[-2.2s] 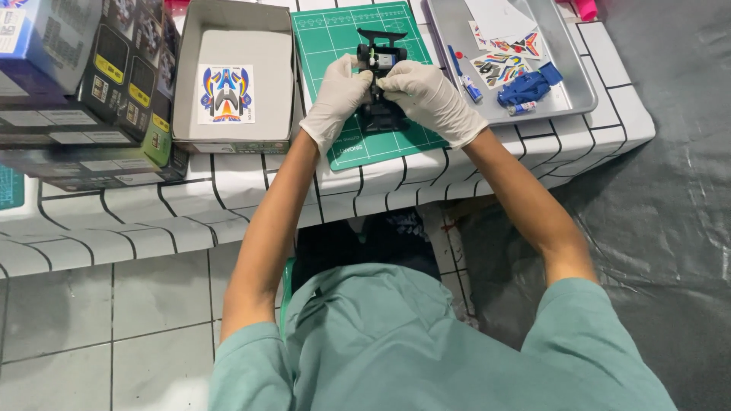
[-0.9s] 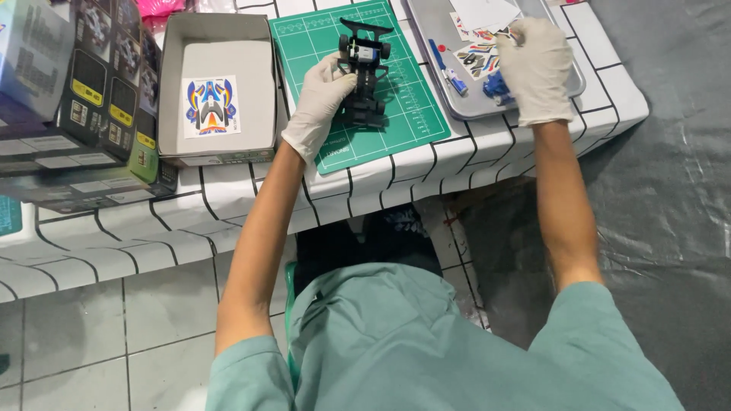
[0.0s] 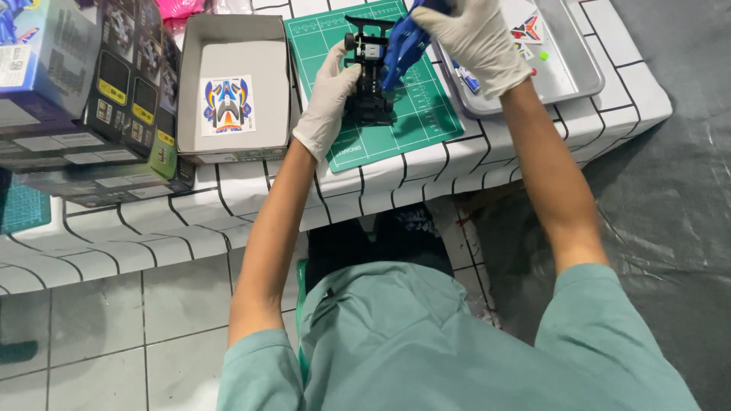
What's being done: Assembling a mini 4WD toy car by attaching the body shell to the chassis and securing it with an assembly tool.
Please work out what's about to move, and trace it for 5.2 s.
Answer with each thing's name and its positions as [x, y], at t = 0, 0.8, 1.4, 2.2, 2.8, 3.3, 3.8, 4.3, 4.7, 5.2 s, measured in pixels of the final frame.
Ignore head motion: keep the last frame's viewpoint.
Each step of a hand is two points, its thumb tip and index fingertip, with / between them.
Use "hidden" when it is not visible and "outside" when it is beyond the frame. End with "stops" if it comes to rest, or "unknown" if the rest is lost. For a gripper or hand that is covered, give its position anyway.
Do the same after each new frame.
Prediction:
black toy car chassis: [369, 73] [363, 81] [359, 89] [358, 92] [358, 93] [359, 62] [375, 48] stops
blue car body shell: hidden [371, 75] [361, 86] [353, 87] [354, 90] [353, 61] [385, 56] [390, 65] [394, 68] [378, 68]
left hand: [366, 61]/[362, 39] [353, 62]/[358, 36] [347, 72]/[357, 49] [348, 52]/[356, 49] [344, 43]/[355, 41] [368, 43]/[350, 27] [382, 69]/[366, 28] [383, 69]/[373, 46] [382, 68]/[373, 44] [367, 79]/[369, 45]

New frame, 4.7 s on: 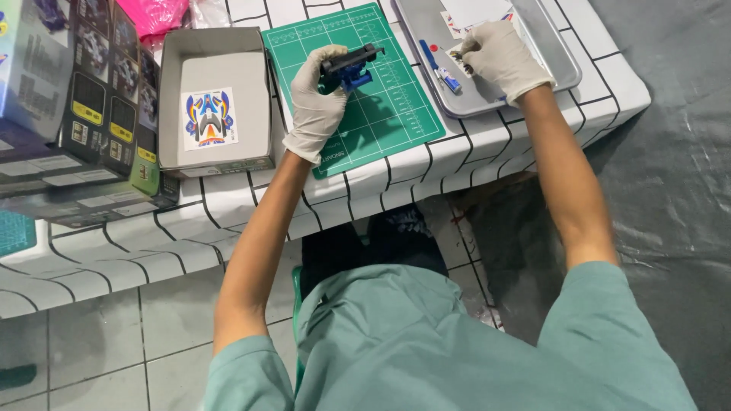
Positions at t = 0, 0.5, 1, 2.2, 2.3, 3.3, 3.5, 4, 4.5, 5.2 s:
black toy car chassis: [348, 63] [349, 61] [342, 58] [339, 72] [339, 73] [342, 55] [359, 65] [366, 82] [363, 101] [356, 104]
blue car body shell: [355, 78] [351, 76] [339, 77] [342, 75] [342, 75] [346, 57] [357, 63] [362, 76] [363, 93] [356, 97]
small red roller: [510, 69] [510, 69] [510, 69] [510, 69] [510, 69] [510, 69] [510, 69] [510, 69] [464, 85] [394, 111]
left hand: [357, 76]/[345, 52] [343, 86]/[342, 53] [338, 79]/[337, 50] [345, 86]/[330, 40] [344, 84]/[331, 41] [356, 66]/[300, 31] [369, 79]/[331, 49] [370, 86]/[340, 68] [337, 110]/[339, 82] [342, 102]/[331, 89]
right hand: [471, 54]/[462, 57] [365, 71]/[362, 68] [356, 72]/[348, 68] [354, 73]/[332, 34] [354, 70]/[330, 39] [379, 33]/[373, 23] [393, 45]/[387, 46] [438, 38]/[428, 35] [515, 67]/[510, 71] [396, 112]/[388, 100]

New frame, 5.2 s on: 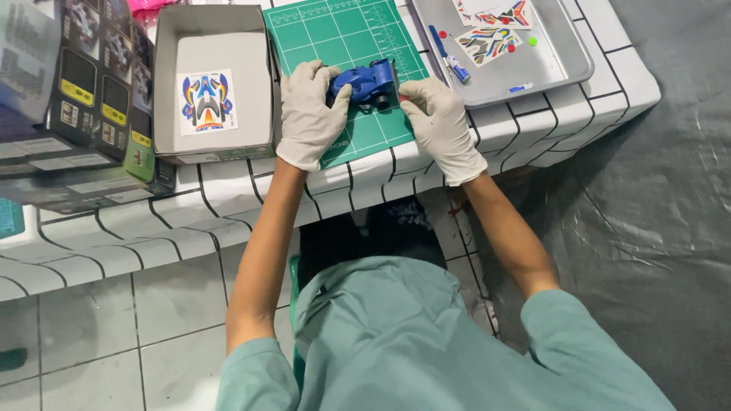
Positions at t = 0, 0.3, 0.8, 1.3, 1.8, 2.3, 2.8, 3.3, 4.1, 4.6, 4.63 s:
black toy car chassis: [363, 91] [363, 92] [365, 88] [378, 88] [375, 85] [359, 90] [355, 92] [356, 92] [372, 72] [372, 103] [372, 103]
blue car body shell: [363, 83] [363, 85] [365, 81] [380, 80] [389, 81] [367, 93] [363, 95] [362, 95] [372, 68] [370, 99] [370, 100]
small red roller: [403, 99] [402, 103] [404, 100] [413, 106] [406, 115] [366, 134] [363, 135] hidden hidden hidden hidden
small red roller: [512, 48] [512, 48] [512, 48] [512, 45] [504, 17] [414, 94] [400, 109] [397, 107] [386, 117] [327, 134] [326, 135]
small red roller: [442, 34] [442, 34] [442, 34] [442, 34] [442, 34] [442, 34] [442, 34] [442, 34] [442, 34] [431, 58] [430, 60]
left hand: [349, 89]/[337, 75] [349, 89]/[337, 75] [359, 91]/[339, 71] [353, 95]/[365, 60] [411, 91]/[390, 65] [377, 102]/[374, 80] [375, 106]/[373, 81] [377, 107]/[361, 80] [389, 77]/[362, 95] [342, 114]/[366, 98] [341, 115]/[365, 94]
right hand: [406, 101]/[398, 89] [401, 106]/[399, 94] [399, 114]/[419, 117] [510, 52]/[509, 44] [510, 27]/[502, 24] [416, 96]/[411, 81] [399, 110]/[396, 100] [448, 98]/[448, 103] [455, 34]/[448, 27] [466, 8]/[461, 12] [466, 9]/[459, 11]

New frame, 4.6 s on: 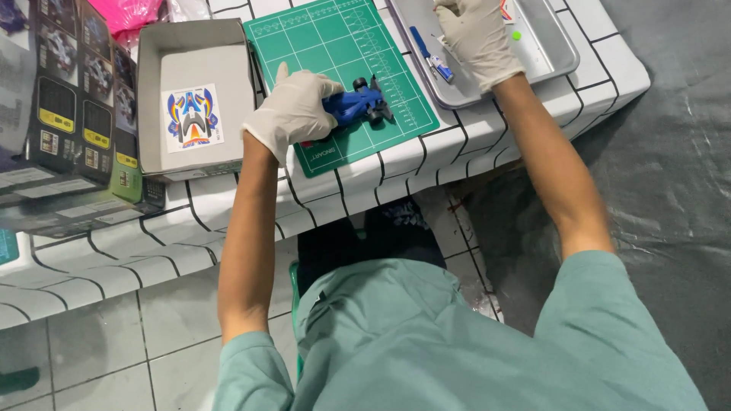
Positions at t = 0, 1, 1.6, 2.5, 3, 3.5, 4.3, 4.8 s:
black toy car chassis: [352, 110] [352, 106] [352, 107] [353, 106] [349, 101] stops
blue car body shell: [349, 106] [352, 103] [352, 104] [352, 105] [347, 94] [341, 85] stops
small red roller: [410, 62] [384, 117] [384, 118] [348, 149] [340, 142] stops
small red roller: hidden hidden hidden hidden hidden [396, 115] [380, 117] [382, 117]
left hand: [322, 123]/[345, 101] [354, 115]/[331, 119] [352, 116]/[332, 119] [343, 88]/[353, 72] [359, 97]/[342, 49] [355, 92]/[325, 41] [353, 92]/[340, 54] [351, 91]/[337, 54]
right hand: [440, 9]/[434, 11] [388, 120]/[383, 112] [386, 126]/[405, 133] unknown

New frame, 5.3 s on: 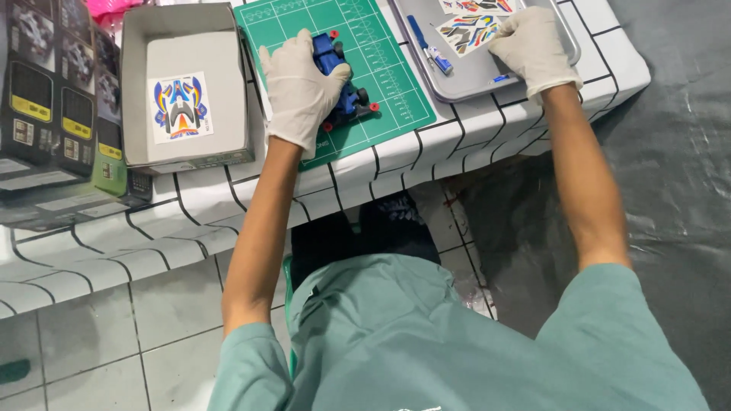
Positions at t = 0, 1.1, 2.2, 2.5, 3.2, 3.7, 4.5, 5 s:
blue car body shell: [336, 74] [358, 83] [363, 83] stops
small red roller: [333, 34] [384, 107] [385, 108] stops
small red roller: hidden [368, 64] [371, 63] [372, 62] [372, 62] [371, 62] [372, 62] [383, 67]
small red roller: [328, 127] [279, 83] [283, 82] [284, 82] [284, 82] [283, 82] [283, 83] [294, 71]
small red roller: [373, 107] [292, 128] [297, 128] [297, 127] [298, 127] [299, 126] [297, 127] [295, 116]
left hand: [348, 65]/[312, 45] [347, 99]/[346, 83] [359, 104]/[345, 64] [360, 104]/[346, 64] [361, 105]/[346, 63] [362, 104]/[346, 63] [362, 106]/[346, 64] [361, 100]/[356, 67]
right hand: [492, 42]/[493, 45] [397, 102]/[392, 100] [388, 109]/[383, 106] [385, 104]/[382, 102] [389, 105]/[386, 105] [391, 103]/[383, 101] [387, 107]/[388, 107] [452, 18]/[439, 11]

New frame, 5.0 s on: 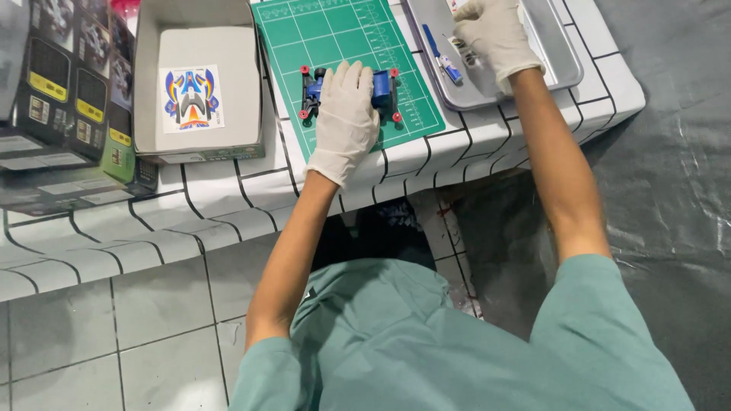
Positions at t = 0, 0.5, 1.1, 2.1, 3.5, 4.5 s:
blue car body shell: [378, 87] [367, 92] [367, 102] stops
small red roller: [396, 116] [365, 130] [357, 139] stops
small red roller: [394, 72] [403, 100] [399, 117] [399, 119] [397, 117] hidden
small red roller: [305, 70] [343, 41] [355, 49] stops
small red roller: [303, 114] [305, 65] [312, 66] stops
left hand: [370, 103]/[367, 70] [344, 99]/[381, 78] [376, 90]/[371, 64] [377, 91]/[371, 65] [367, 99]/[383, 90] [369, 101]/[382, 85]
right hand: [462, 29]/[450, 22] [453, 11]/[460, 22] [401, 109]/[397, 107] [403, 115]/[396, 112] stops

